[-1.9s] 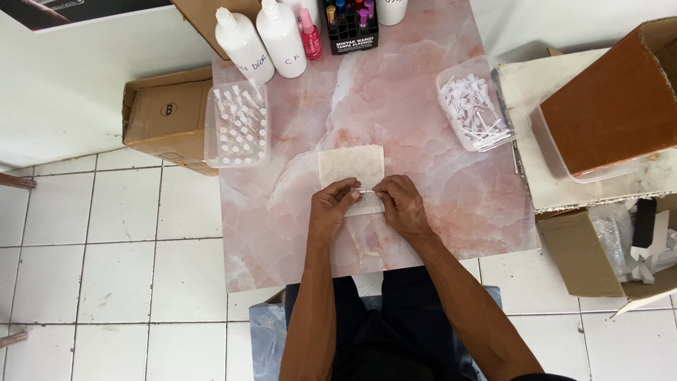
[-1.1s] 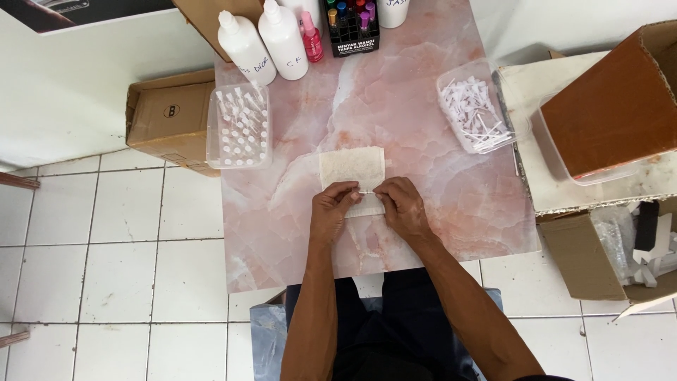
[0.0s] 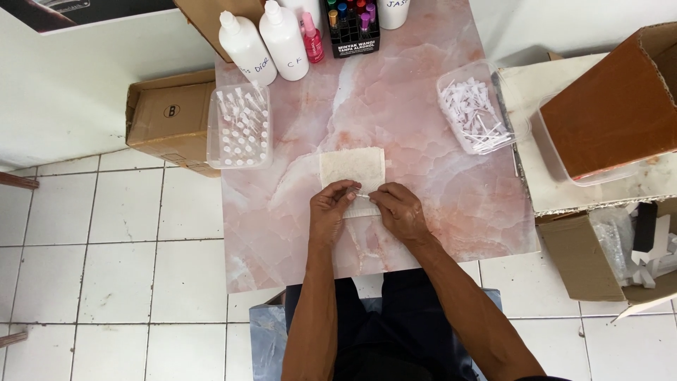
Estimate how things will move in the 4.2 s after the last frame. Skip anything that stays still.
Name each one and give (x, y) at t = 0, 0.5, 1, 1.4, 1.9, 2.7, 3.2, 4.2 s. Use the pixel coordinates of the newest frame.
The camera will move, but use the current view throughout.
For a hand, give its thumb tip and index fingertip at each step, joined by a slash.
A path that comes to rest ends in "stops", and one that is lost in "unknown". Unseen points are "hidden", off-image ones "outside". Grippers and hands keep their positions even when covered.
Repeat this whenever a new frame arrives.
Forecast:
white cotton swab: (363, 196) (385, 181) (382, 180) (375, 180) (363, 190) (356, 189) (349, 195) (347, 197)
small clear glass vial: (352, 192) (350, 185) (354, 186) (354, 186) (350, 185) (344, 184) stops
left hand: (357, 193)/(354, 182) (348, 188)/(344, 180) (350, 190)/(346, 181) (351, 190)/(348, 181) (353, 190)/(346, 179) (344, 185)/(340, 175) stops
right hand: (375, 193)/(368, 196) (383, 186)/(383, 184) (369, 184)/(370, 186) (362, 185)/(363, 184) (373, 196)/(366, 190) (369, 193)/(363, 192) (353, 201)/(351, 197) (346, 208)/(345, 204)

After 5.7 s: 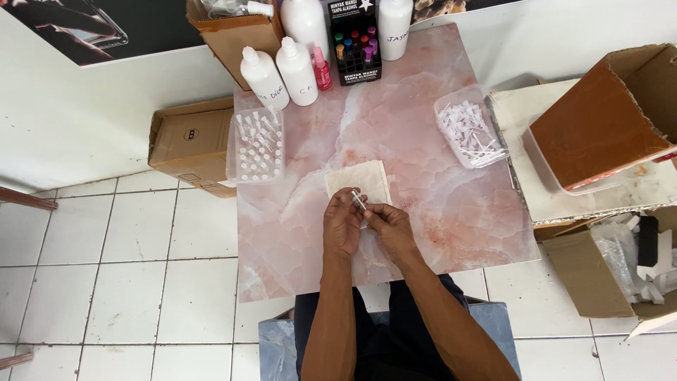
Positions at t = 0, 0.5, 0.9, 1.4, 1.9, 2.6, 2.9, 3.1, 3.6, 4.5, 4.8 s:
white cotton swab: (361, 203) (359, 207) (362, 207) (363, 206) (362, 209) (362, 211) (361, 210) (361, 207) (360, 205) (384, 200) (385, 199)
small clear glass vial: (352, 196) (351, 197) (351, 200) (352, 201) (346, 203) (351, 200) (351, 198) (348, 199) (354, 198) (369, 205) (376, 209)
left hand: (345, 195)/(349, 190) (357, 194)/(350, 190) (363, 196)/(355, 189) (358, 195)/(352, 191) (348, 199)/(347, 193) (357, 197)/(351, 193) (356, 196)/(351, 191) (354, 197)/(353, 191) (349, 195)/(350, 191) (375, 206)/(368, 200) (387, 210)/(381, 199)
right hand: (362, 213)/(361, 207) (359, 214)/(360, 209) (362, 212)/(361, 208) (373, 211)/(366, 211) (369, 215)/(366, 212) (360, 217)/(361, 212) (364, 215)/(362, 212) (365, 215)/(363, 210) (364, 211)/(362, 207) (386, 200)/(386, 193) (381, 197)/(382, 192)

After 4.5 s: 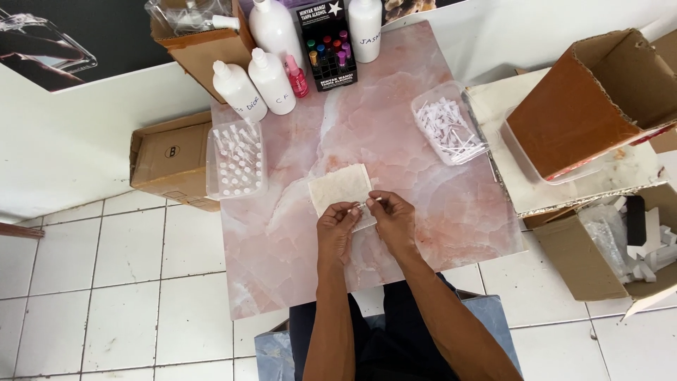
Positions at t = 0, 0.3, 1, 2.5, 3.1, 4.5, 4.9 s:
white cotton swab: (367, 202) (369, 200) (391, 185) (414, 195) stops
small white vial cap: hidden hidden hidden hidden hidden (346, 174) (334, 187)
left hand: (359, 209)/(352, 203) (371, 212)/(364, 201) (364, 206)/(358, 196) (448, 135)/(451, 127) (438, 140)/(442, 133) (354, 176)/(349, 169) (337, 190)/(332, 175)
right hand: (369, 202)/(369, 195) (364, 199)/(365, 194) (388, 185)/(386, 179) (450, 138)/(446, 128) (451, 129)/(448, 116) (343, 173)/(337, 169) (360, 192)/(348, 180)

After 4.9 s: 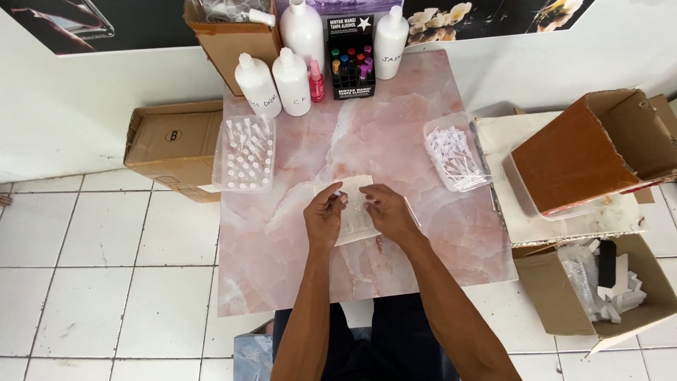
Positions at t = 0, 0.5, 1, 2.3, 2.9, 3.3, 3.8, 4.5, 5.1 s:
small white vial cap: (342, 196) (356, 195) (361, 196) (357, 202) (360, 194) (359, 203) (358, 206) (363, 210) (364, 212)
left hand: (344, 199)/(341, 184) (357, 204)/(353, 188) (361, 213)/(341, 184) (358, 214)/(359, 201) (357, 210)/(355, 194) (356, 205)/(358, 197) (342, 207)/(342, 199) (341, 210)/(343, 203) (341, 211)/(346, 206)
right hand: (366, 204)/(357, 191) (366, 199)/(357, 190) (361, 199)/(356, 197) (359, 205)/(355, 203) (363, 206)/(359, 194) (358, 211)/(355, 199) (353, 210)/(351, 199) (358, 214)/(355, 201) (356, 215)/(353, 203)

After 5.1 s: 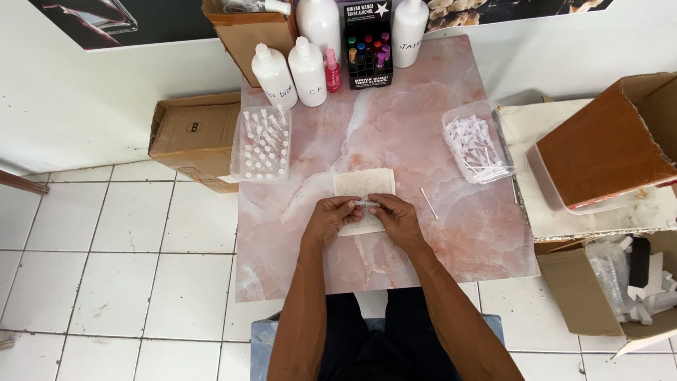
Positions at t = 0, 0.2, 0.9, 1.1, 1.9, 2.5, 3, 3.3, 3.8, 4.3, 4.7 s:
small white vial cap: (378, 204) (378, 204) (378, 207) (378, 207) (376, 203) (365, 194) (366, 195) (367, 195) hidden hidden hidden
left hand: (355, 203)/(360, 198) (356, 205)/(362, 200) (360, 211)/(363, 205) (360, 212)/(363, 208) (356, 207)/(360, 202) (347, 196)/(346, 189) (347, 198)/(348, 191) (346, 198)/(347, 190) (355, 205)/(355, 195) (359, 213)/(359, 208) (359, 206)/(360, 202)

